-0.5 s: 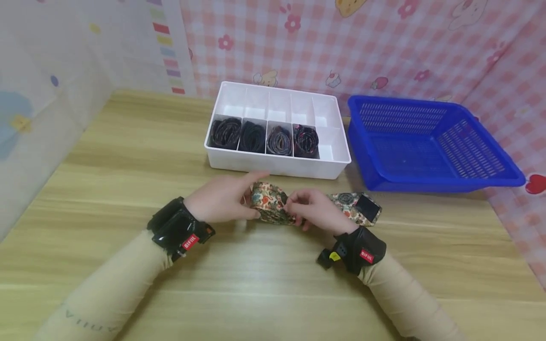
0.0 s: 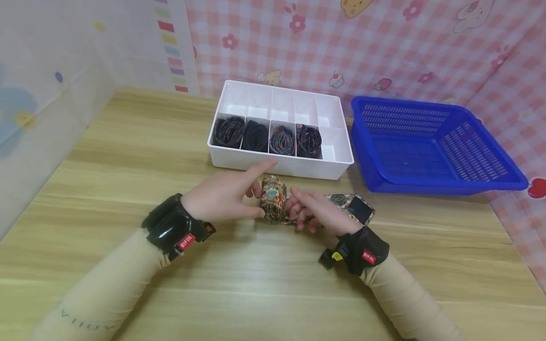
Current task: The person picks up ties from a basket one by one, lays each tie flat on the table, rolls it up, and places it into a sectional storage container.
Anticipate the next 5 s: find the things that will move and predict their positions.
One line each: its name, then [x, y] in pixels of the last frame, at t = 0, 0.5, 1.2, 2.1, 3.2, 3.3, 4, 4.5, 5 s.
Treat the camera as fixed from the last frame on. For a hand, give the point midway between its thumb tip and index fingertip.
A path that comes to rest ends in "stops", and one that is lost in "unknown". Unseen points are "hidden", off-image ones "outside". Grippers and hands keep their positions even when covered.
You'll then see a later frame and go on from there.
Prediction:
floral patterned tie: [274, 200] [290, 203] [303, 205] [293, 210] [287, 207] [288, 209] [302, 224] [303, 222] [293, 220]
left hand: [269, 185] [275, 188] [277, 194] [277, 198] [276, 184] [277, 186] [307, 204] [306, 207] [296, 209]
right hand: [286, 198] [303, 191] [316, 196] [305, 206] [295, 203] [296, 202] [314, 216] [314, 226] [305, 226]

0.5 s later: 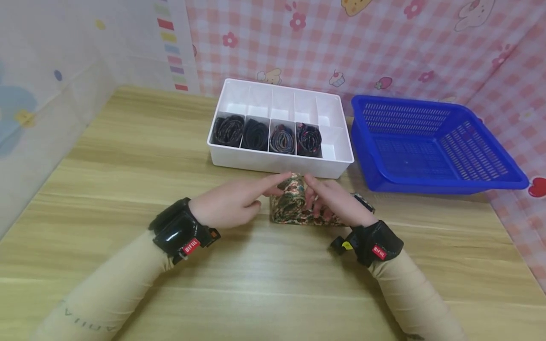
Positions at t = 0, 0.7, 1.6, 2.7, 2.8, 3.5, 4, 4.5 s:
floral patterned tie: [290, 202] [303, 204] [293, 209] [287, 206] [288, 208] [302, 223] [303, 221] [293, 219]
left hand: [275, 187] [277, 193] [277, 197] [276, 183] [277, 185] [307, 203] [306, 206] [296, 208]
right hand: [303, 190] [316, 195] [305, 205] [295, 202] [296, 201] [314, 215] [314, 225] [305, 225]

